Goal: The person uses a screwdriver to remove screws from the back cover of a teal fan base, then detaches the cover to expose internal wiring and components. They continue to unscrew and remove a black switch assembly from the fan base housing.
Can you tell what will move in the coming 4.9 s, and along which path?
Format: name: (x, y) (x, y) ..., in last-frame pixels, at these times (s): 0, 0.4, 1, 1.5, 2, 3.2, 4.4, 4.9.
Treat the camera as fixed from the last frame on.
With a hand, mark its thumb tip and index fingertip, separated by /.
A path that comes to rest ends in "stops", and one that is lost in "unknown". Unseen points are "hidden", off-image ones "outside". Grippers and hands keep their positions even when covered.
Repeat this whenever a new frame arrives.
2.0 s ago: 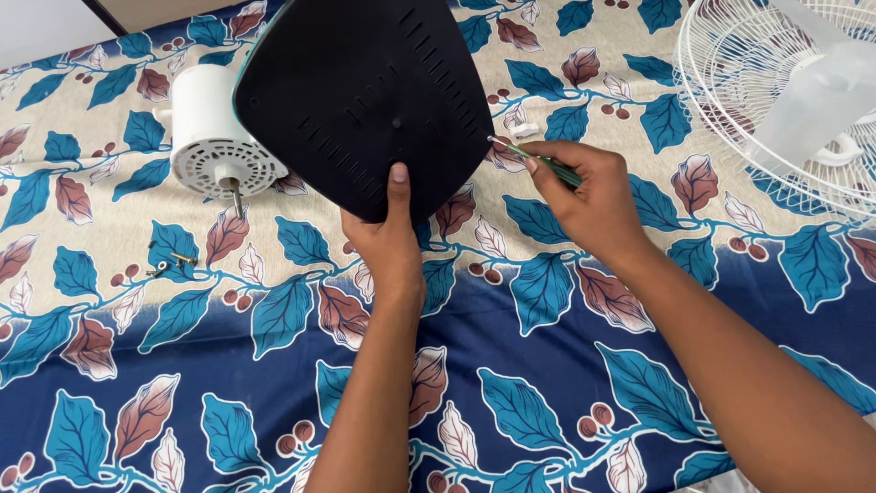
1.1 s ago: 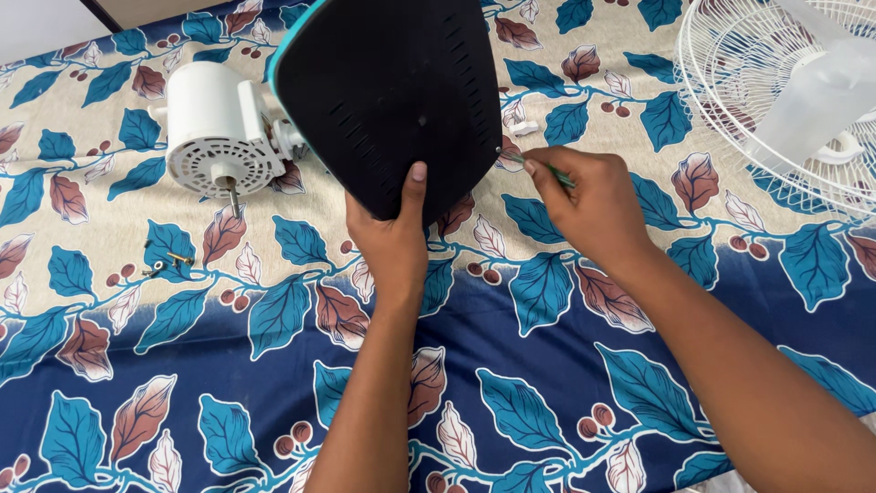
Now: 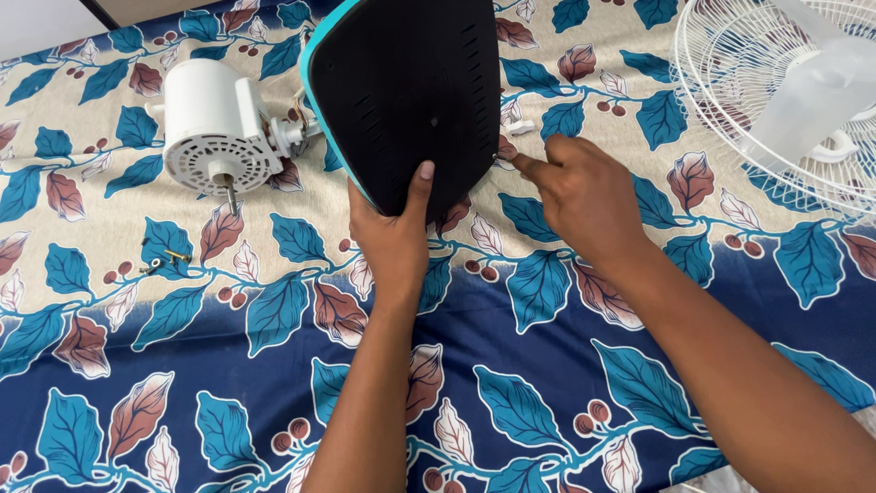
teal fan base: (308, 71) (311, 75) (329, 97) (329, 91) (222, 68) (240, 73) (262, 56) (278, 65)
black base cover: (409, 96) (409, 98) (418, 98) (421, 98) (351, 88) (367, 88) (380, 86) (390, 90)
green screwdriver: (512, 163) (521, 166) (509, 163) (496, 191) (545, 165) (551, 158) (549, 162) (541, 161)
small silver screw: (495, 156) (492, 158) (488, 161) (491, 162) (480, 131) (488, 130) (491, 137) (491, 145)
left hand: (429, 165)/(392, 155) (428, 164)/(387, 154) (429, 163)/(395, 171) (430, 167)/(396, 167) (419, 168)/(383, 157) (438, 172)/(407, 162) (444, 178)/(405, 166) (442, 179)/(404, 171)
right hand: (539, 176)/(512, 159) (529, 164)/(520, 179) (533, 179)/(513, 164) (525, 198)/(492, 186) (526, 168)/(524, 163) (537, 159)/(529, 150) (531, 156)/(530, 154) (529, 165)/(526, 150)

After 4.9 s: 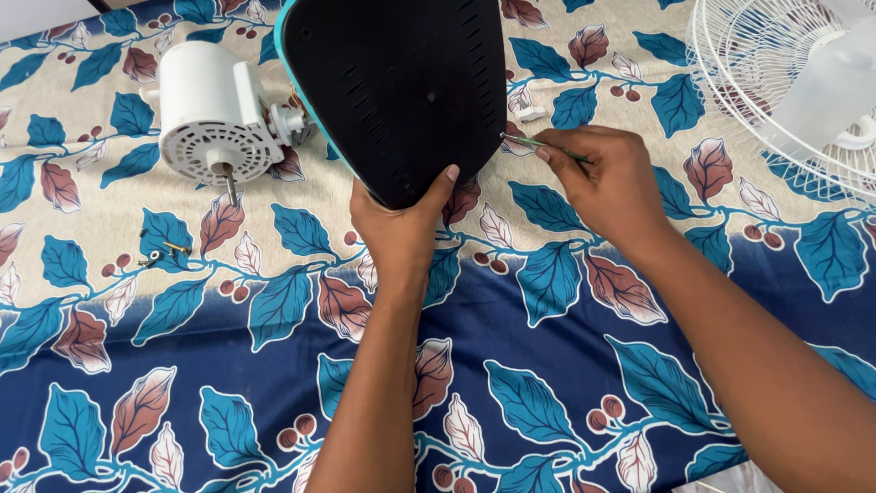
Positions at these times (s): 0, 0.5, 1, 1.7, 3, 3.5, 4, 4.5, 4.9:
teal fan base: (283, 48) (310, 75) (307, 75) (309, 75) (316, 76) (325, 86) (327, 85) stops
black base cover: (400, 75) (414, 78) (409, 79) (409, 79) (415, 79) (420, 81) (424, 80) stops
green screwdriver: (554, 151) (526, 146) (528, 149) (556, 160) (553, 163) (538, 160) (550, 164) (547, 166) (554, 166)
right hand: (542, 154)/(539, 139) (541, 161)/(530, 144) (534, 160)/(534, 154) (540, 160)/(536, 153) (535, 162)/(531, 151) (535, 168)/(525, 161) (537, 165)/(529, 155) (536, 168)/(527, 153) (541, 163)/(534, 156)

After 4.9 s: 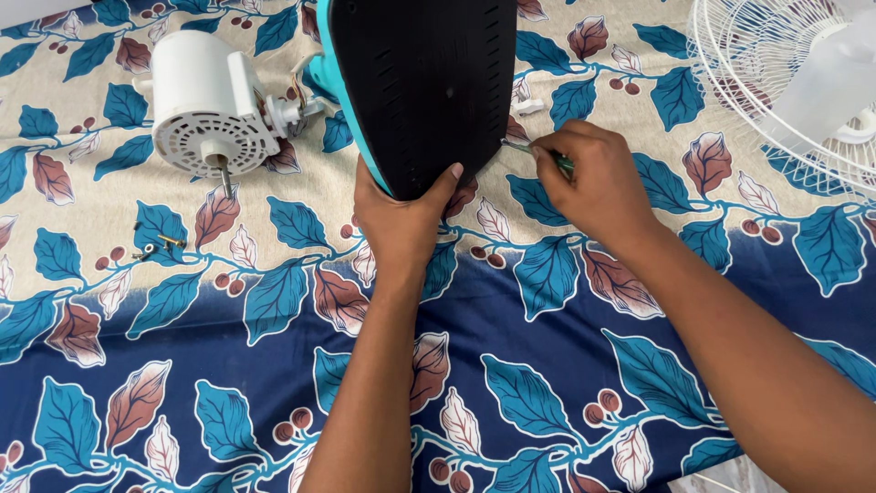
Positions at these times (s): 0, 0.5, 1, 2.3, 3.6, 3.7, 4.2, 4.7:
teal fan base: (328, 77) (329, 78) (329, 78) (335, 79) (340, 79) (340, 80) (343, 72) (352, 75)
black base cover: (426, 71) (426, 73) (426, 71) (431, 73) (433, 75) (433, 75) (438, 69) (444, 68)
left hand: (455, 168)/(405, 143) (456, 165)/(404, 140) (454, 168)/(407, 147) (456, 166)/(408, 143) (456, 157)/(410, 147) (456, 159)/(411, 149) (456, 157)/(415, 153) (457, 152)/(418, 159)

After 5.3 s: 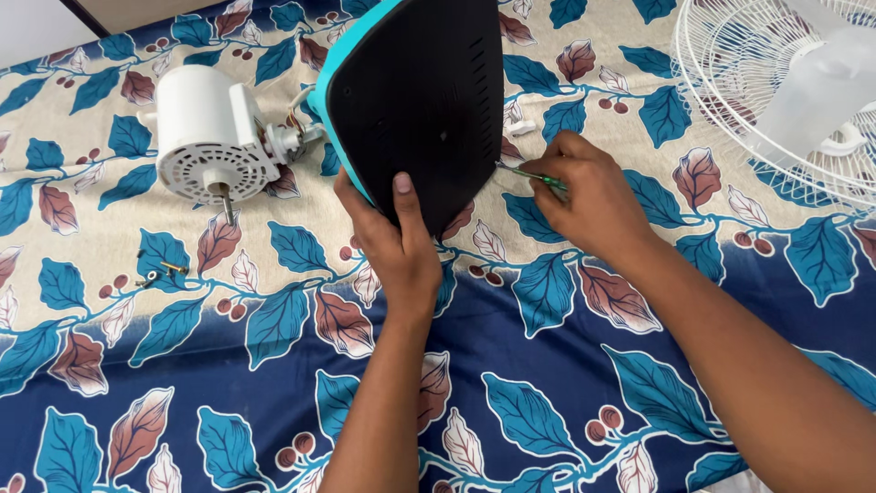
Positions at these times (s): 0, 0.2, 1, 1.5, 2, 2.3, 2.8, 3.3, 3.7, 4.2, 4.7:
green screwdriver: (545, 179) (545, 177) (556, 174) (556, 178) (555, 177) (554, 177) (554, 173) (582, 150) (615, 94) (565, 163) (564, 164)
right hand: (536, 191)/(523, 169) (533, 185)/(524, 167) (545, 182)/(541, 170) (536, 182)/(535, 171) (537, 181)/(535, 170) (535, 182)/(535, 171) (548, 184)/(531, 167) (558, 145)/(563, 138) (619, 109)/(628, 89) (555, 175)/(551, 164) (554, 174)/(551, 161)

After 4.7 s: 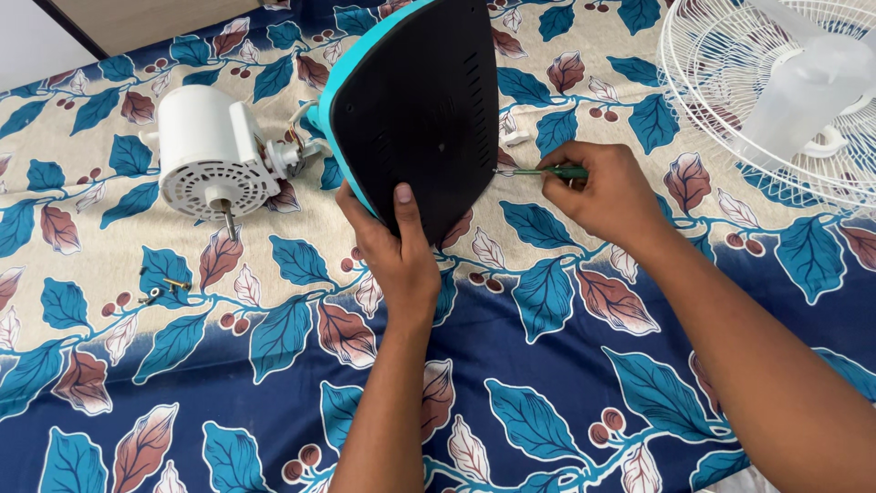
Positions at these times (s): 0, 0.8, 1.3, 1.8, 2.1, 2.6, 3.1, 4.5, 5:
teal fan base: (323, 114) (324, 114) (321, 115) (340, 122) (345, 125) (343, 123) (344, 122) (349, 124) (352, 124)
black base cover: (418, 118) (418, 117) (416, 118) (435, 133) (440, 132) (440, 133) (441, 133) (443, 132) (439, 122)
green screwdriver: (557, 171) (552, 179) (543, 180) (554, 173) (542, 182) (539, 184) (544, 185) (602, 151) (594, 139)
small silver screw: (495, 171) (496, 170) (494, 175) (506, 199) (504, 199) (509, 199) (518, 200) (570, 160) hidden
left hand: (402, 184)/(368, 166) (403, 187)/(370, 169) (400, 187)/(371, 170) (404, 191)/(377, 176) (410, 192)/(380, 173) (409, 193)/(383, 178) (409, 193)/(383, 179) (415, 191)/(384, 171) (456, 194)/(365, 159)
right hand: (547, 182)/(545, 169) (529, 184)/(531, 179) (535, 194)/(528, 180) (528, 187)/(520, 168) (506, 208)/(519, 193) (514, 210)/(517, 195) (527, 205)/(526, 195) (580, 164)/(580, 152) (562, 134)/(570, 119)

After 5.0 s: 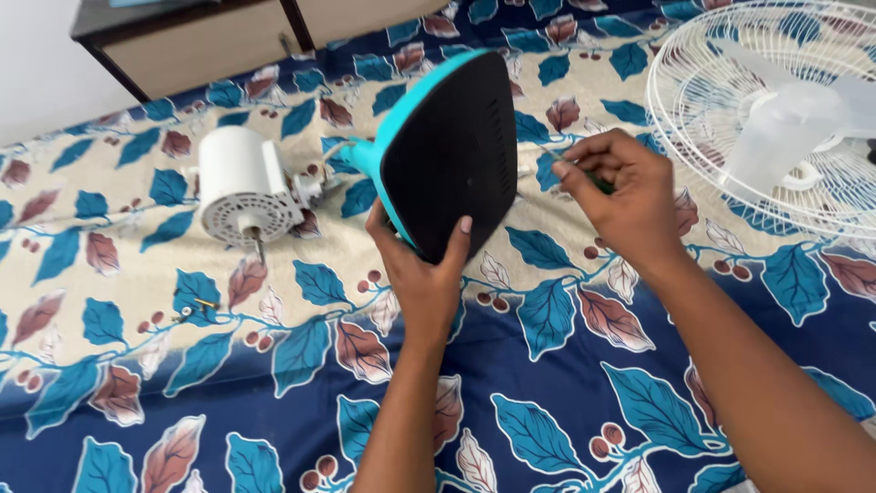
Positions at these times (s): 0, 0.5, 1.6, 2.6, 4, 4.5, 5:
teal fan base: (375, 159) (379, 170) (394, 181) (435, 165) (442, 169) stops
black base cover: (452, 157) (454, 174) (457, 186) (503, 191) (573, 336) (574, 337) (590, 332)
green screwdriver: (589, 173) (510, 3) (413, 46) (569, 51) (566, 200) (599, 185) (597, 205)
left hand: (466, 220)/(385, 189) (458, 234)/(371, 197) (469, 235)/(386, 190) (480, 242)/(461, 227) (511, 261)/(501, 228) (517, 268)/(515, 241) (521, 278)/(526, 247)
right hand: (560, 168)/(567, 155) (484, 41)/(490, 21) (377, 18)/(405, 57) outside/(571, 0) (577, 203)/(573, 194) (572, 207)/(571, 204) (587, 218)/(578, 201)

